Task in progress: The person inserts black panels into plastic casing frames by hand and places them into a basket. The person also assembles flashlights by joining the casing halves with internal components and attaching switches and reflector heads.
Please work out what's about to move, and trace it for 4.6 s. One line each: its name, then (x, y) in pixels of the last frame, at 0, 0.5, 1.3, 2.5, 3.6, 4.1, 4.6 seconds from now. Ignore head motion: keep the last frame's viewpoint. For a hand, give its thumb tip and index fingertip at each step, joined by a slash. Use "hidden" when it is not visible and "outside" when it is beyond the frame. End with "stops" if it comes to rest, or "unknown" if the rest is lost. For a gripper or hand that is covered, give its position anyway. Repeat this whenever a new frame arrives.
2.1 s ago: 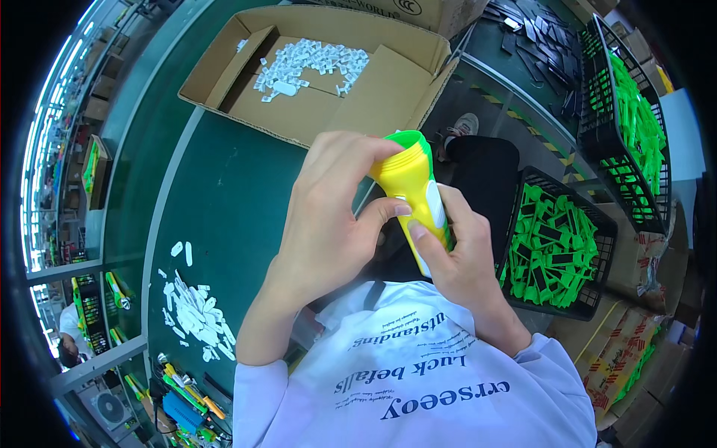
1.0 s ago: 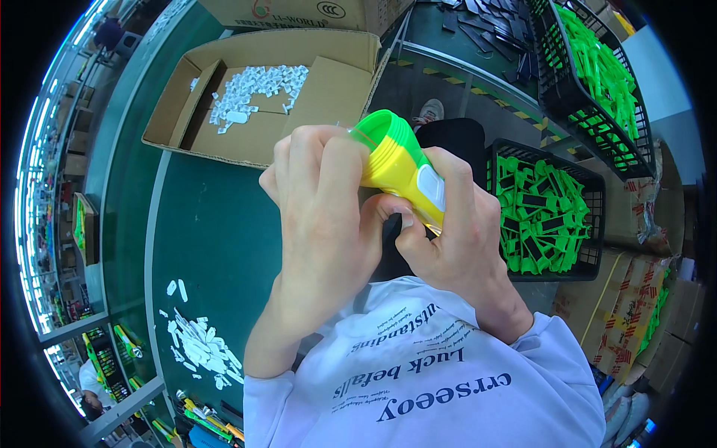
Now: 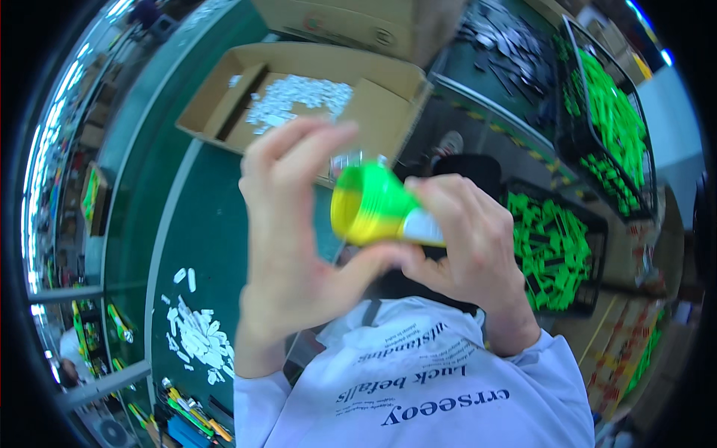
yellow and green flashlight: (390, 211) (190, 201) (129, 235) hidden (126, 262) stops
green plastic casing frame: hidden hidden hidden hidden (610, 95) (248, 229) (308, 225)
green plastic casing frame: hidden hidden hidden hidden (609, 98) (284, 230) hidden
green plastic casing frame: hidden hidden hidden hidden (610, 94) (207, 235) (238, 274)
left hand: (415, 254)/(337, 135) (199, 231)/(195, 237) (124, 229)/(123, 243) (455, 247)/(450, 240) (445, 237)/(440, 229) (449, 249)/(448, 239) (475, 231)/(472, 223)
right hand: (408, 239)/(410, 190) (278, 266)/(237, 264) (328, 260)/(319, 242) (616, 144)/(630, 150) (621, 81)/(618, 81) (237, 248)/(238, 225) (361, 253)/(354, 227)

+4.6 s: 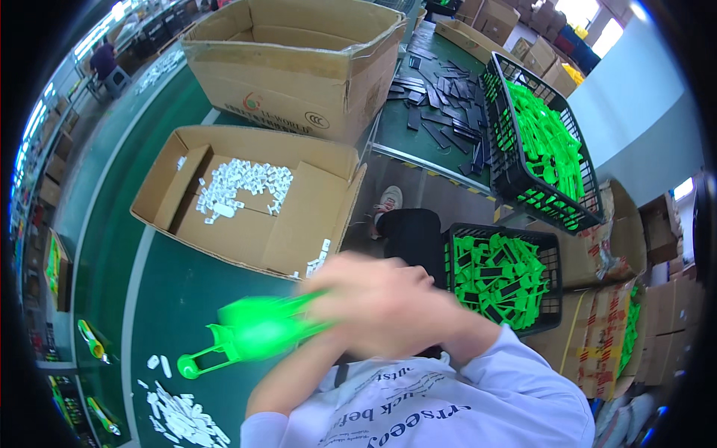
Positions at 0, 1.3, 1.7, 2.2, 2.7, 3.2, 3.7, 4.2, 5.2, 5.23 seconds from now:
green plastic casing frame: (274, 321) (407, 237) (417, 229) (418, 236) (422, 238) (436, 254) (430, 262) (430, 267) hidden hidden
black rectangular panel: hidden (434, 116) (432, 222) (429, 234) (427, 232) (441, 251) (433, 261) (432, 267) hidden hidden
left hand: (427, 287)/(423, 279) (401, 253)/(403, 257) (403, 244)/(408, 250) (402, 248)/(407, 256) (402, 245)/(405, 251) (411, 257)/(411, 264) (415, 262)/(398, 267) (415, 264)/(398, 269) (396, 305)/(395, 296) (395, 304)/(396, 294)
right hand: (326, 338)/(316, 318) (428, 123)/(433, 128) (440, 213)/(457, 202) (431, 228)/(445, 221) (441, 224)/(453, 215) (462, 246)/(471, 245) (451, 260)/(464, 264) (448, 266)/(460, 269) (419, 238)/(419, 240) (425, 216)/(425, 217)

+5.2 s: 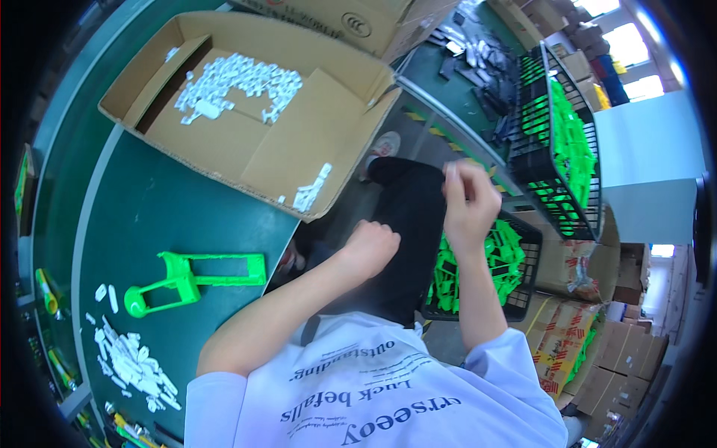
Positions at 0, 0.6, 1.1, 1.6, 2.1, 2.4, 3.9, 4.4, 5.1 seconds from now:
green plastic casing frame: (215, 269) (215, 269) (228, 252) (466, 212) (437, 208) (438, 213) (433, 204) (429, 196) (430, 174)
black rectangular panel: hidden hidden hidden hidden hidden hidden hidden (513, 107) (444, 177)
left hand: (381, 258)/(384, 247) (390, 254)/(389, 251) (392, 254)/(393, 251) (417, 200)/(430, 184) (409, 205)/(414, 205) (412, 208)/(416, 207) (407, 202)/(412, 201) (406, 194)/(409, 196) (406, 180)/(407, 187)
right hand: (452, 172)/(450, 174) (485, 95)/(493, 98) (288, 265)/(271, 245) (488, 217)/(490, 209) (502, 149)/(502, 132) (499, 143)/(498, 126) (511, 144)/(505, 130) (513, 104)/(513, 96) (467, 172)/(477, 164)

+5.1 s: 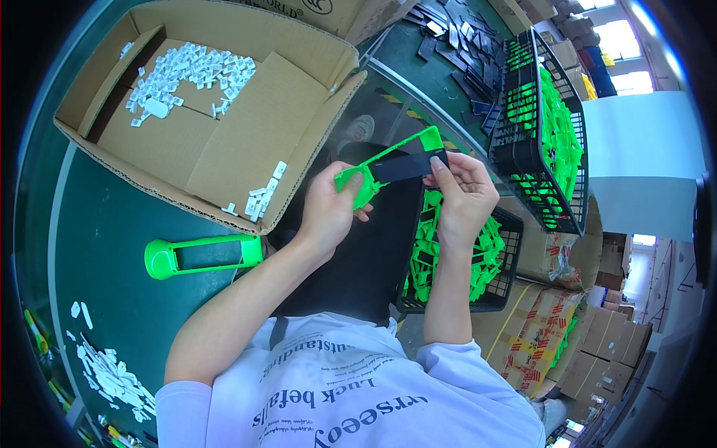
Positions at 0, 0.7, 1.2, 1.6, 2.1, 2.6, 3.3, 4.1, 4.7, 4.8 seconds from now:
green plastic casing frame: (390, 165) (381, 171) (383, 174) (402, 192) (396, 198) (445, 216) hidden hidden hidden hidden
green plastic casing frame: (204, 255) (204, 255) (204, 255) (204, 255) (204, 255) (204, 255) (204, 255) (310, 293) (398, 193) (398, 190)
black rectangular panel: (407, 167) (392, 167) (388, 173) (407, 191) (401, 198) (451, 218) hidden hidden hidden hidden
left hand: (364, 172)/(366, 179) (352, 177)/(358, 184) (353, 177)/(357, 184) (377, 192)/(370, 188) (377, 198)/(354, 198) (394, 216)/(363, 180) (380, 240)/(382, 229) (386, 257)/(379, 252) (378, 204)/(383, 211) (377, 203)/(382, 209)
right hand: (433, 161)/(444, 152) (414, 159)/(427, 150) (423, 167)/(433, 164) (434, 191)/(441, 190) (429, 200)/(441, 201) (466, 228)/(473, 231) (293, 211)/(310, 201) (378, 271)/(372, 266) (468, 127)/(476, 112) (457, 123)/(471, 109)

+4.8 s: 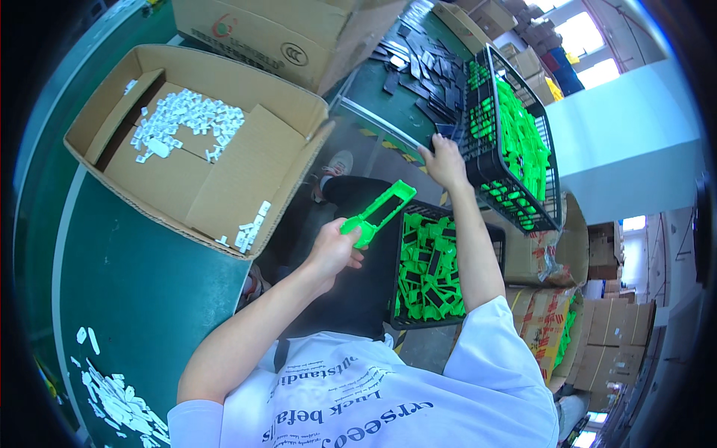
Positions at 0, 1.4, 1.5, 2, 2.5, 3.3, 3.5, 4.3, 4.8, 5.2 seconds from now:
green plastic casing frame: (378, 213) (363, 194) (364, 193) (372, 197) (379, 205) (379, 218) (379, 219) hidden hidden hidden
black rectangular panel: hidden (417, 160) (404, 173) (387, 192) (387, 201) (384, 217) (385, 217) hidden hidden hidden
left hand: (360, 227)/(365, 232) (345, 210)/(350, 215) (344, 209)/(349, 214) (347, 209)/(353, 215) (348, 214)/(356, 220) (366, 218)/(343, 219) (365, 217)/(340, 219) (369, 235)/(354, 225) (365, 233)/(353, 230) (373, 211)/(376, 217)
right hand: (426, 148)/(438, 133) (430, 150)/(433, 139) (419, 164)/(422, 147) (395, 187)/(410, 174) (400, 194)/(411, 184) (407, 218)/(420, 218) (405, 218)/(415, 215) (469, 227)/(464, 233) (527, 161)/(533, 161) (392, 230)/(378, 214)

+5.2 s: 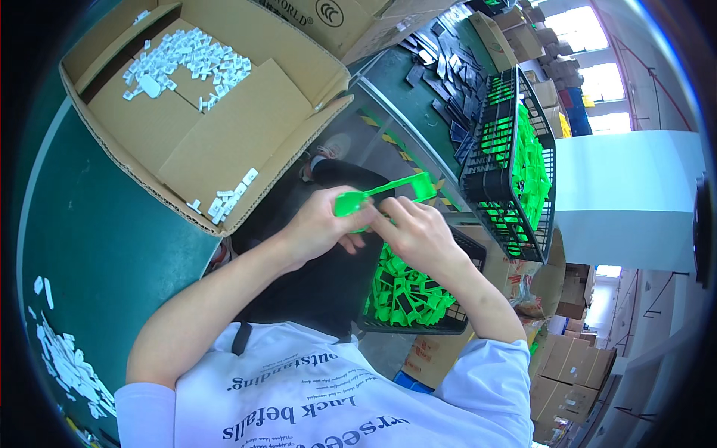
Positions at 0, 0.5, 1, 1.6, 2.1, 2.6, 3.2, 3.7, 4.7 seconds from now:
green plastic casing frame: (384, 195) (360, 198) (361, 200) (336, 163) (356, 179) (355, 172) (355, 174) (363, 175) (378, 192)
black rectangular panel: hidden (445, 108) (445, 106) (416, 151) (388, 188) (382, 187) (386, 191) (391, 201) (390, 193)
left hand: (373, 205)/(372, 211) (354, 195)/(353, 207) (356, 197)/(354, 207) (345, 181)/(333, 150) (355, 199)/(372, 154) (353, 197)/(373, 157) (349, 204)/(372, 155) (338, 223)/(384, 178) (353, 193)/(354, 200)
right hand: (387, 229)/(376, 209) (446, 117)/(449, 109) (440, 111)/(446, 100) (404, 130)/(404, 117) (378, 174)/(375, 159) (379, 166)/(372, 156) (388, 167)/(378, 160) (391, 173)/(382, 168) (410, 192)/(426, 193)

